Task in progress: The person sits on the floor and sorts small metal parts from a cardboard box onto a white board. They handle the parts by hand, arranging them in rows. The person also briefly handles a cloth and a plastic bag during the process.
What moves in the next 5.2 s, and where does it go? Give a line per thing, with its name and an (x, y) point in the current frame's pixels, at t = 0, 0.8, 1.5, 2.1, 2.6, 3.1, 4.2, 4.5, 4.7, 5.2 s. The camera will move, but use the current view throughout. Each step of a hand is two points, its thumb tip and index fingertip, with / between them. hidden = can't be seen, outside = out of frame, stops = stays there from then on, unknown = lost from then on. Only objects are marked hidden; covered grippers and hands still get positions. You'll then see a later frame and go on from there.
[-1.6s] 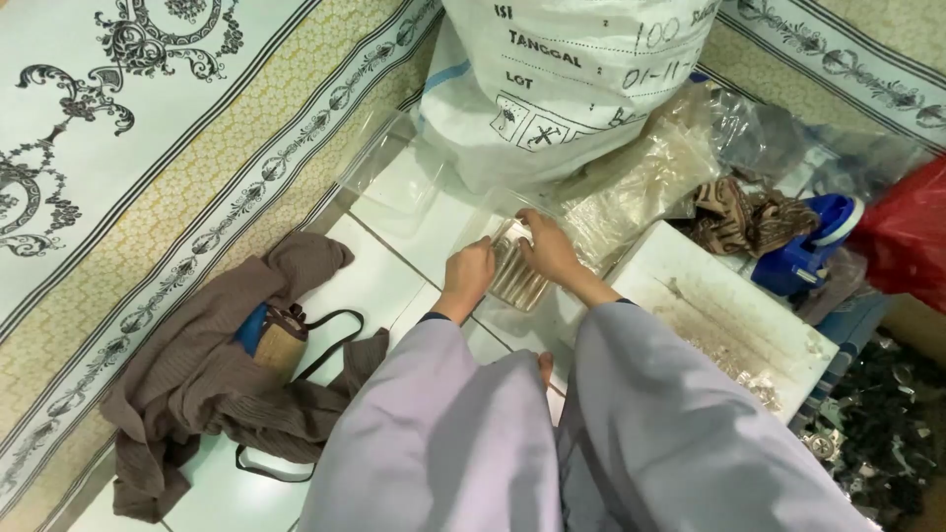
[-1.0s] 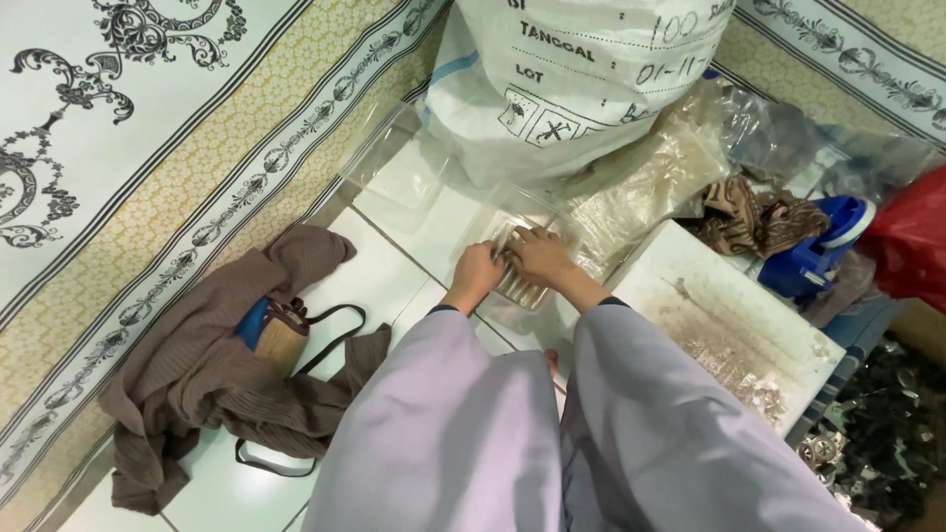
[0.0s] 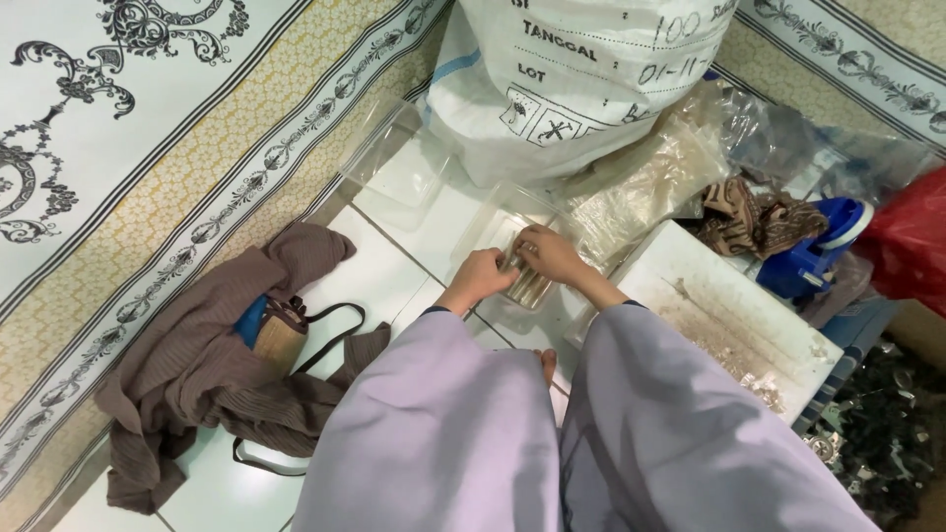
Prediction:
bundle of metal rods: (526, 276) (527, 273) (548, 253) stops
brown patterned cloth: (754, 219) (754, 219) (754, 219) (764, 201) (771, 207) (846, 287) (899, 332) (887, 300) (860, 292) (748, 271)
left hand: (517, 273)/(502, 266) (531, 267)/(510, 242) (681, 228)/(680, 189) (731, 223)/(731, 218) (743, 223)/(738, 228) (878, 281)/(896, 271) (929, 339)/(866, 316) (830, 284)/(817, 286) (782, 271)/(767, 271) (734, 239)/(742, 246)
right hand: (520, 252)/(516, 247) (534, 249)/(528, 231) (687, 240)/(687, 218) (722, 234)/(723, 224) (746, 240)/(751, 221) (872, 302)/(868, 291) outside outside outside outside

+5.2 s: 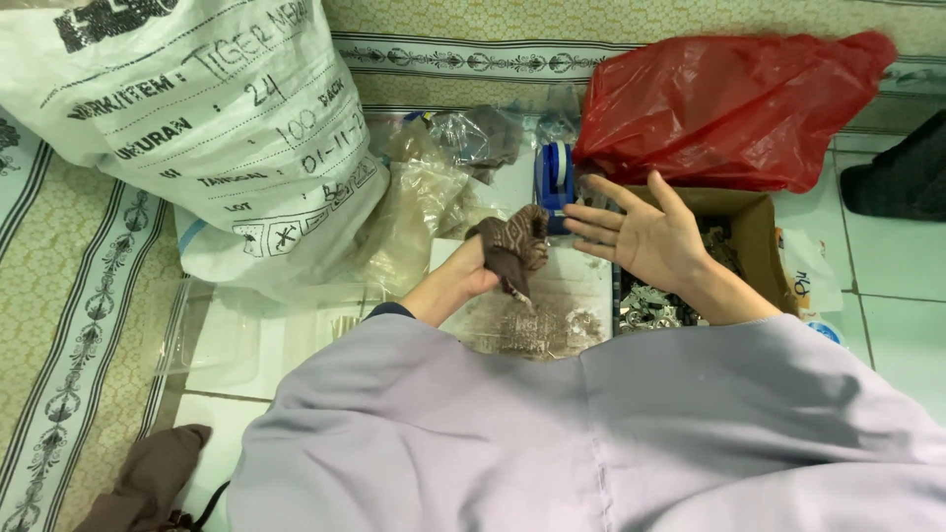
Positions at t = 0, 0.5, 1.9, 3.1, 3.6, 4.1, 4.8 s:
brown patterned cloth: (513, 247) (540, 251) (537, 262) stops
left hand: (483, 232)/(494, 232) (504, 245)/(515, 245) (514, 243)/(525, 245) (526, 244)/(534, 245) (533, 236)/(541, 238) (553, 240)/(559, 240) (551, 237)/(554, 237)
right hand: (658, 170)/(588, 180) (680, 184)/(576, 189) (664, 189)/(573, 192) (651, 199)/(562, 227) (639, 205)/(555, 239) (672, 183)/(596, 177) (691, 173)/(608, 172)

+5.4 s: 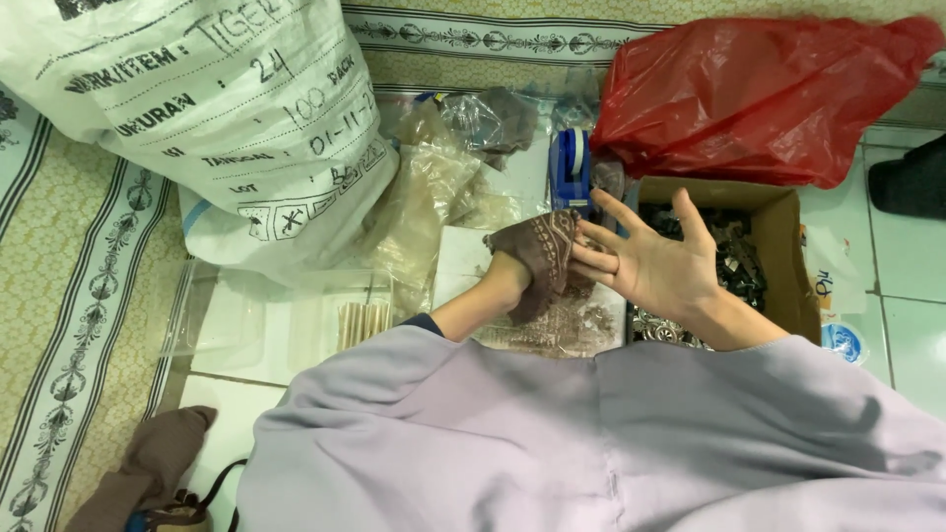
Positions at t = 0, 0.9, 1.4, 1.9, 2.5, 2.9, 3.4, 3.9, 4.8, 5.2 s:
brown patterned cloth: (541, 259) (553, 268) (553, 233) (561, 251) (611, 226) (603, 217) (599, 228) (607, 196) (604, 221) (565, 245)
left hand: (569, 243)/(569, 239) (600, 240)/(595, 232) (598, 246)/(592, 234) (604, 245)/(591, 231) (471, 153)/(546, 160) (501, 184)/(584, 180) (508, 190)/(579, 178) (506, 192)/(590, 205) (512, 196)/(595, 218) (573, 223)/(565, 232)
right hand: (687, 194)/(599, 192) (594, 254)/(567, 243) (606, 234)/(595, 231) (592, 275)/(576, 266) (631, 245)/(607, 216) (601, 231)/(592, 235) (603, 200)/(587, 213) (590, 234)/(585, 223) (625, 192)/(608, 193) (572, 231)/(560, 232)

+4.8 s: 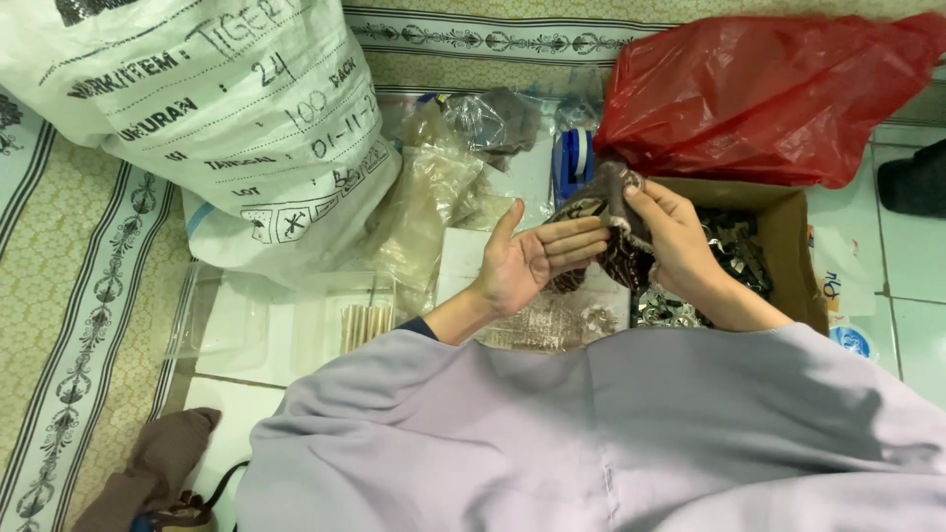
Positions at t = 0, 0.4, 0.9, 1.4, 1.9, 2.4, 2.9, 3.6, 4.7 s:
brown patterned cloth: (609, 222) (569, 246) (552, 253) (539, 223) (526, 157) (539, 185) stops
left hand: (515, 197)/(599, 219) (577, 224)/(569, 234) (559, 227)/(546, 224) (545, 202)/(535, 180) (531, 185)/(520, 177) (607, 241)/(601, 200) (688, 354)/(698, 312) (672, 370)/(675, 340) (671, 380)/(680, 338)
right hand: (630, 192)/(613, 193) (576, 233)/(564, 234) (576, 257)/(579, 244) (555, 217)/(550, 204) (539, 179)/(531, 155) (622, 250)/(623, 222) (699, 387)/(713, 339) (700, 385)/(707, 358) (683, 382)/(687, 337)

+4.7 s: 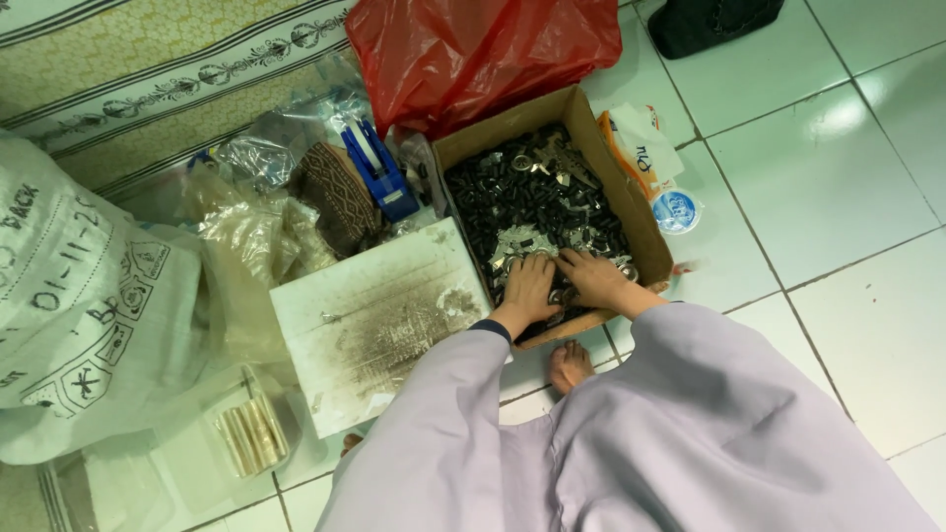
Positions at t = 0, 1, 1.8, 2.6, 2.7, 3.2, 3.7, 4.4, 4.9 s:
round silver metal part: hidden (561, 252) (568, 239) (539, 234) (543, 234) (488, 239) (415, 272) (423, 263) (417, 264)
left hand: (559, 306)/(549, 264) (559, 259)/(555, 265) (547, 249)/(542, 232) (530, 253)/(528, 229) (538, 250)/(534, 230) (486, 240)/(473, 221) (415, 277)/(406, 258) (431, 298)/(415, 268) (507, 256)/(498, 227)
right hand: (570, 302)/(555, 260) (567, 266)/(570, 257) (573, 237)/(571, 231) (538, 227)/(538, 221) (543, 228)/(543, 224) (489, 248)/(491, 223) (442, 314)/(418, 287) (433, 315)/(418, 276) (537, 231)/(543, 188)

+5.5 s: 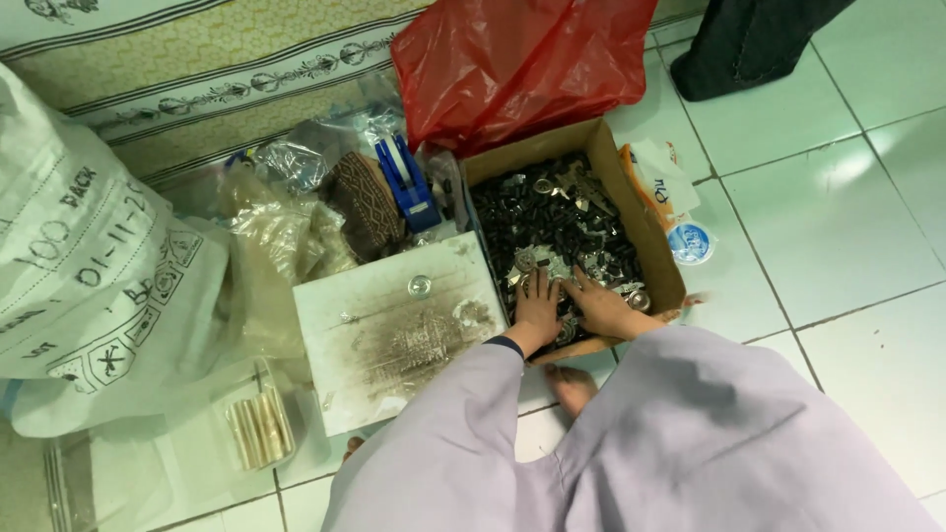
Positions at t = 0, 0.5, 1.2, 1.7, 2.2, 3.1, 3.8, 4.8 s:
round silver metal part: hidden hidden (556, 268) (448, 253) (436, 273) (441, 276) (432, 277) (432, 277)
left hand: (563, 319)/(556, 281) (556, 300)/(549, 289) (565, 269)/(560, 257) (442, 260)/(449, 249) (424, 320)/(414, 290) (430, 291)/(423, 273) (544, 291)/(542, 253) (554, 253)/(562, 231)
right hand: (583, 323)/(562, 283) (575, 300)/(572, 286) (560, 265)/(558, 258) (480, 287)/(469, 258) (439, 306)/(428, 288) (458, 285)/(445, 273) (574, 307)/(558, 263) (561, 259)/(559, 246)

